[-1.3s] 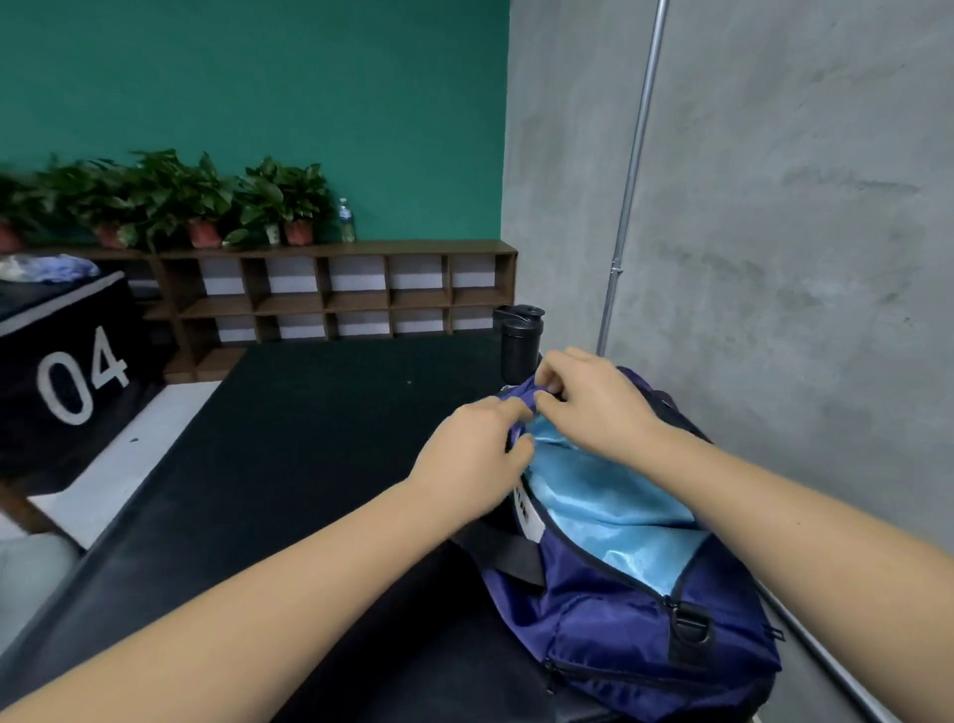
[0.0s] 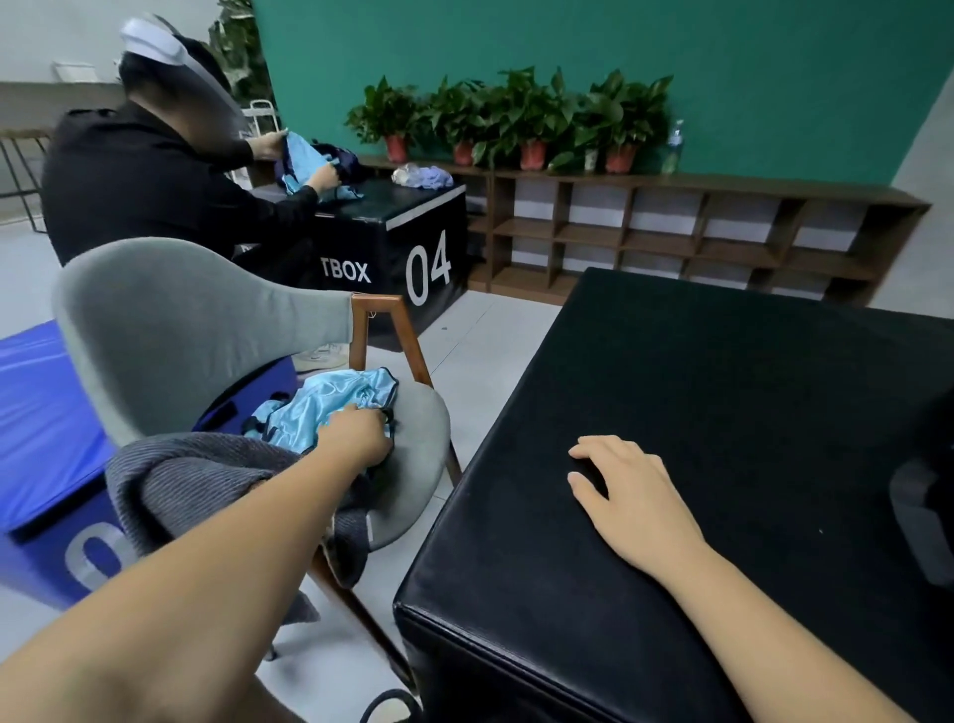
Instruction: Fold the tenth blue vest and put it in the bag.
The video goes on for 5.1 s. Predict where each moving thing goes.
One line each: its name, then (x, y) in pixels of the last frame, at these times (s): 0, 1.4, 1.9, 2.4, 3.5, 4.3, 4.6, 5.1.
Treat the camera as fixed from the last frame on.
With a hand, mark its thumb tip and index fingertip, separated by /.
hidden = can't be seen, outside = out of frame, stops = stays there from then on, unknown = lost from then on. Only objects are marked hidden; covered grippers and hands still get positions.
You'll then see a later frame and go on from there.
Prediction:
light blue vest with black trim: (331, 402) (387, 351) (691, 374) outside outside outside outside outside
left hand: (381, 442)/(376, 437) (392, 144)/(418, 130) unknown
right hand: (577, 473)/(573, 455) (647, 473)/(636, 443) (850, 504)/(868, 442) unknown

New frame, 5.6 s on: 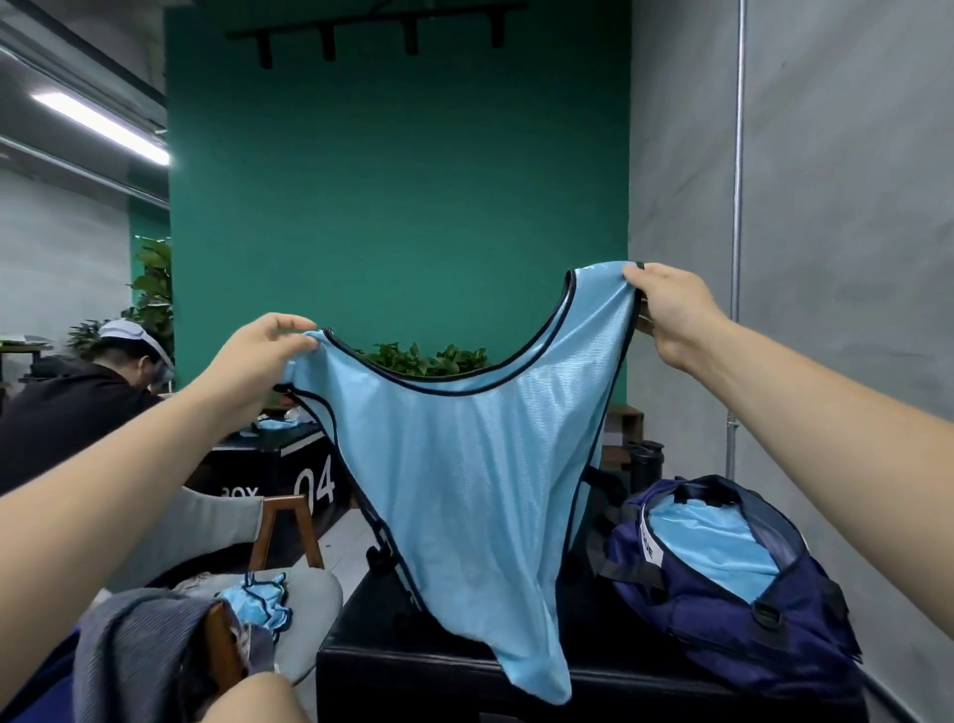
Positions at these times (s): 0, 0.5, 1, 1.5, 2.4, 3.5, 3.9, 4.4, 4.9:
light blue vest with black trim: (470, 484) (485, 500) (508, 559) (504, 570) (494, 596) (490, 614) (489, 618) (489, 606) (478, 593)
left hand: (317, 344)/(315, 333) (317, 260)/(319, 257) (378, 366)/(379, 360) (394, 420)/(400, 411) (408, 461)/(414, 457) (423, 519)/(415, 516) (408, 547)/(406, 537) (415, 554)/(421, 546) (375, 588)/(392, 575)
right hand: (620, 267)/(620, 280) (654, 230)/(653, 260) (614, 341)/(616, 351) (578, 404)/(586, 403) (564, 460)/(564, 455) (564, 528)/(577, 531) (576, 536)/(573, 526) (554, 569)/(544, 550) (569, 609)/(554, 581)

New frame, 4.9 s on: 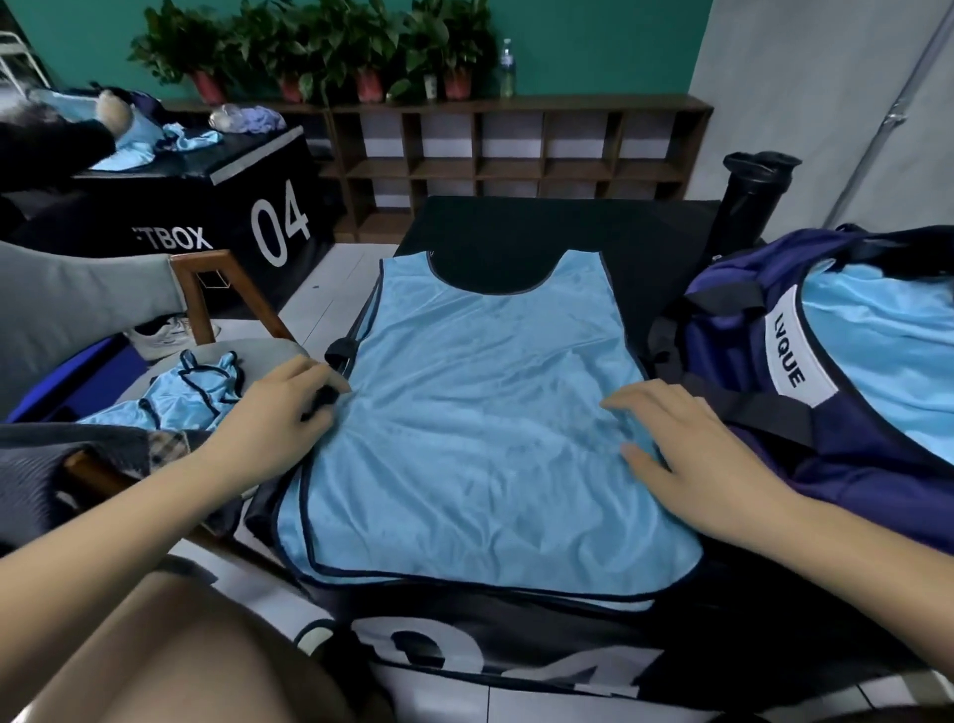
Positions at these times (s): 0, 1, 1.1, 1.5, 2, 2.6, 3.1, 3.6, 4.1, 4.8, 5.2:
light blue vest with black trim: (484, 425) (483, 432) (485, 435) (488, 436) (484, 430) (490, 433) (492, 436) (494, 431) (492, 431) (494, 404) (494, 386)
left hand: (327, 413)/(350, 395) (267, 540)/(281, 543) (249, 543)/(264, 543) (318, 578)/(310, 561) (553, 632)/(564, 584) (559, 568)/(568, 572) (578, 579)/(578, 571) (583, 556)/(568, 552) (484, 576)/(492, 547) (276, 515)/(286, 495) (278, 427)/(257, 442)
right hand: (629, 453)/(607, 411) (676, 575)/(667, 553) (682, 565)/(672, 551) (654, 618)/(653, 552) (628, 615)/(632, 560) (683, 562)/(658, 538) (706, 592)/(679, 542) (676, 537)/(660, 526) (716, 540)/(699, 542) (735, 488)/(730, 490) (739, 428)/(728, 425)

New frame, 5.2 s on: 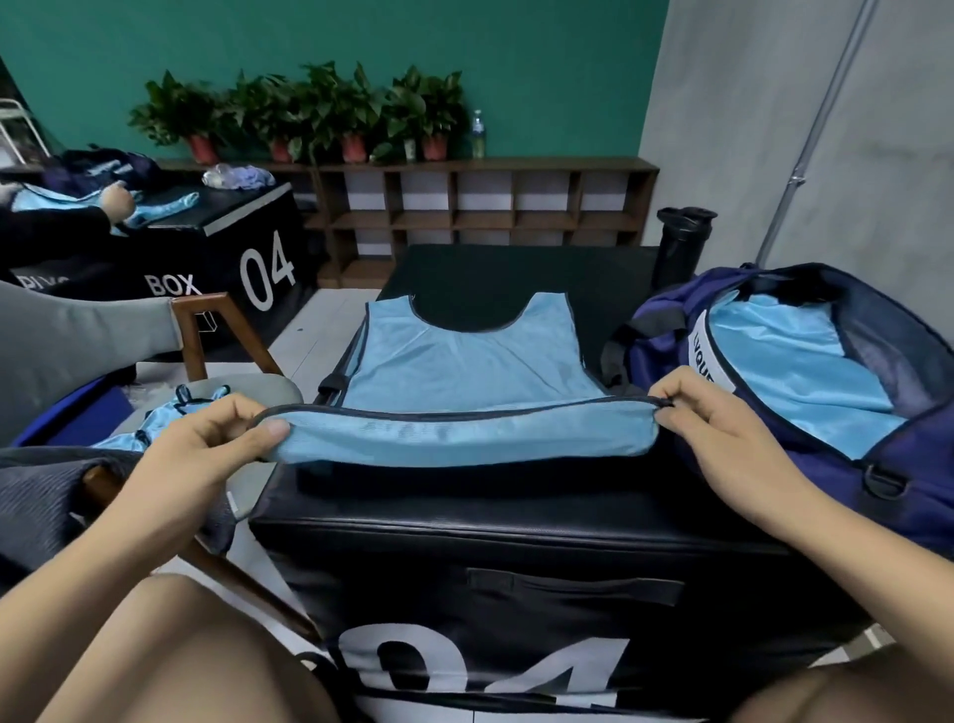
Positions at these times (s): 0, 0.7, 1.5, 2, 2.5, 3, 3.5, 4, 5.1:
light blue vest with black trim: (465, 388) (465, 388) (467, 401) (467, 389) (438, 276) (423, 261) (360, 239) (443, 375) (455, 416)
left hand: (291, 424)/(272, 439) (358, 286)/(347, 311) (373, 328)/(362, 331) (361, 313)/(353, 321) (301, 187)/(291, 203) (253, 162)/(246, 176) (184, 161)/(176, 164) (400, 449)/(400, 431) (347, 516)/(367, 481)
right hand: (657, 416)/(648, 413) (600, 296)/(591, 304) (578, 330)/(578, 323) (579, 311)/(580, 308) (595, 182)/(594, 185) (601, 125)/(599, 118) (538, 140)/(534, 142) (606, 341)/(595, 346) (494, 515)/(482, 508)

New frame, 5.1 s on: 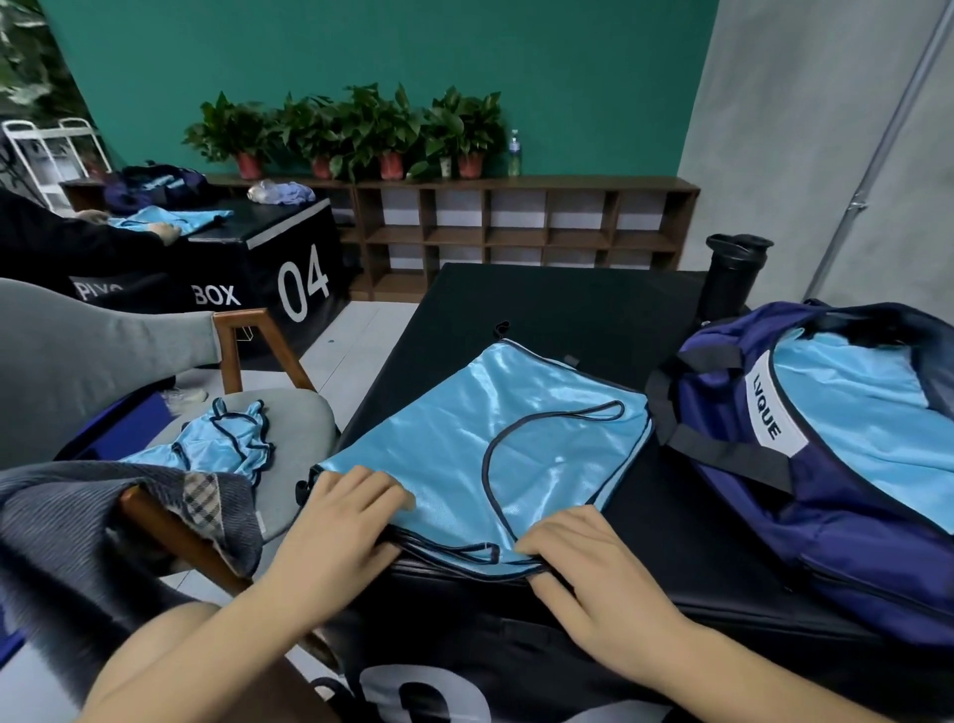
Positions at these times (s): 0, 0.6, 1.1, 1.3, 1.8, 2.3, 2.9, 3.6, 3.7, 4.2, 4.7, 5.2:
light blue vest with black trim: (495, 455) (511, 461) (510, 482) (514, 481) (516, 451) (494, 450) (489, 458) (498, 444) (500, 445) (499, 445) (488, 427) (485, 415)
left hand: (378, 555)/(400, 518) (348, 526)/(358, 506) (364, 534)/(373, 527) (392, 462)/(402, 454) (447, 374)/(439, 366) (449, 380)/(436, 377) (464, 439)/(463, 414) (539, 511)/(543, 475) (534, 517)/(541, 492) (428, 446)/(437, 443) (495, 524)/(498, 482) (478, 481)/(472, 471)
right hand: (536, 568)/(523, 560) (592, 576)/(576, 561) (636, 558)/(637, 561) (635, 492)/(638, 505) (626, 397)/(633, 415) (517, 435)/(517, 438) (497, 428)/(494, 391) (510, 416)/(496, 396) (512, 416)/(497, 397) (541, 397)/(554, 413) (537, 408)/(530, 414) (500, 460)/(497, 444)

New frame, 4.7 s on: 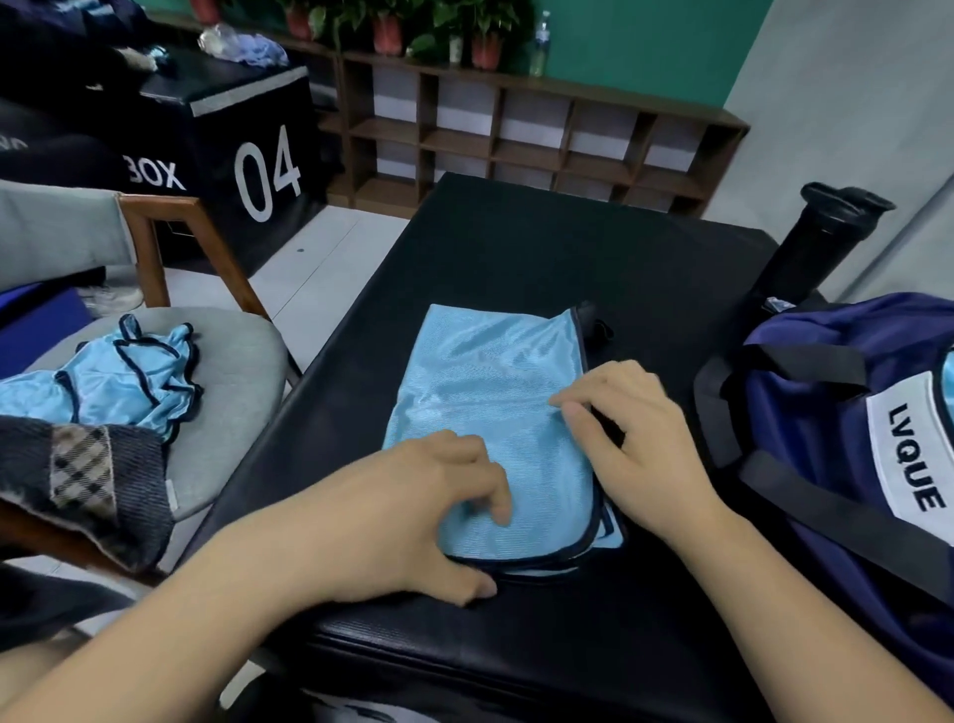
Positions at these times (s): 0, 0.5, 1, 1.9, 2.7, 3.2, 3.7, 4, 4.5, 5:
light blue vest with black trim: (499, 429) (497, 413) (512, 385) (518, 401) (514, 411) (523, 405) (511, 397) (510, 399) (505, 384) (521, 410)
left hand: (499, 593)/(508, 521) (477, 515)/(471, 501) (463, 442)/(472, 406) (456, 364)/(436, 399) (440, 399)/(434, 396) (458, 383)/(466, 379) (460, 453)/(452, 454) (472, 503)/(488, 449) (472, 439)/(468, 434) (480, 410)/(474, 374)
right hand: (572, 406)/(559, 412) (514, 488)/(508, 453) (568, 415)/(578, 415) (598, 392)/(595, 362) (566, 406)/(564, 377) (513, 473)/(506, 472) (609, 419)/(569, 417) (611, 444)/(545, 432) (566, 477)/(532, 424) (593, 376)/(565, 402)

